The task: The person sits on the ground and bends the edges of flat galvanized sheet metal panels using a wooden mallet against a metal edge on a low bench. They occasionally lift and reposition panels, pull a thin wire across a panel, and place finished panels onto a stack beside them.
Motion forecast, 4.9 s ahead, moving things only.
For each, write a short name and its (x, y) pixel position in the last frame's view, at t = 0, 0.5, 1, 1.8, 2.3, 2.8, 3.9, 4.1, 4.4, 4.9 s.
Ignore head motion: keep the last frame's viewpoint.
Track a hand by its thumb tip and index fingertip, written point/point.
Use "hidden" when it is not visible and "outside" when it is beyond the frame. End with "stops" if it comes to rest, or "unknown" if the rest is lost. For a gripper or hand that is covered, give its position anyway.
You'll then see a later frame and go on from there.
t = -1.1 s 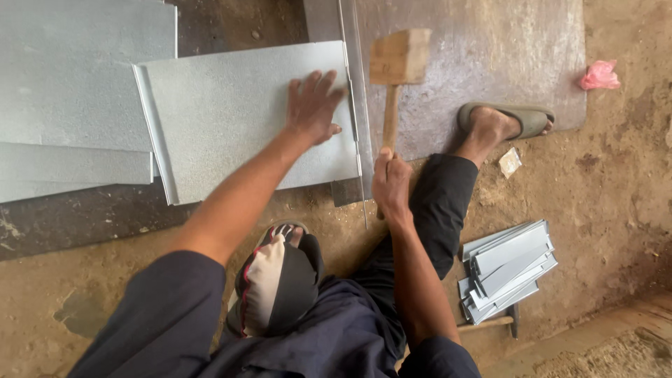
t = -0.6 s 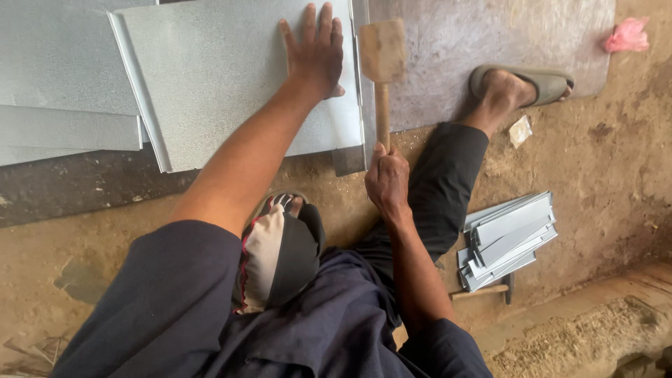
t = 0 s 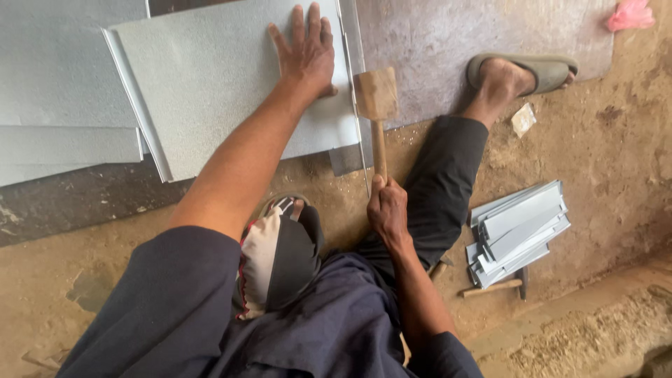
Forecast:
wooden mallet: (377, 124) (376, 70) (375, 65) (372, 116) (366, 84) (393, 96) (357, 131) (355, 148) (356, 154) (343, 159)
galvanized sheet metal panel with folded edges: (233, 84) (238, 83) (237, 83) (238, 84) (236, 82) (239, 86) (224, 67) (247, 74) (317, 91) (307, 94)
left hand: (336, 96)/(323, 17) (333, 95)/(322, 19) (335, 94)/(323, 19) (336, 98)/(322, 20) (334, 94)/(322, 17) (334, 95)/(323, 18) (257, 122)/(240, 104) (283, 120)/(278, 108) (334, 119)/(333, 125) (335, 123)/(337, 133)
right hand: (376, 175)/(376, 194) (375, 134)/(377, 160) (389, 117)/(380, 147) (374, 172)/(376, 189) (374, 141)/(375, 161) (384, 154)/(382, 175) (359, 193)/(359, 201) (357, 203)/(354, 215) (358, 219)/(353, 230) (350, 222)/(347, 232)

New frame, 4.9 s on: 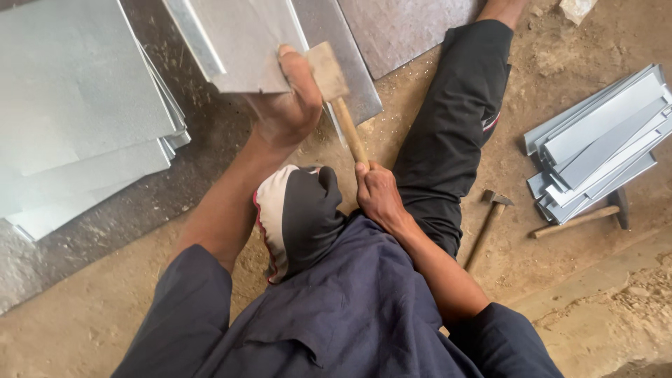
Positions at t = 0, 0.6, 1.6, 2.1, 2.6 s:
wooden mallet: (337, 103) (345, 81) (329, 41) (321, 3) outside
galvanized sheet metal panel with folded edges: (244, 31) (235, 24) (215, 3) outside outside
left hand: (287, 55)/(293, 67) (288, 56)/(297, 78) (282, 65)/(294, 90) (291, 67)/(297, 85) (288, 64)/(290, 69)
right hand: (362, 168)/(363, 180) (360, 151)/(363, 170) (342, 111)/(345, 130) (332, 85)/(336, 105) (327, 62)/(331, 83)

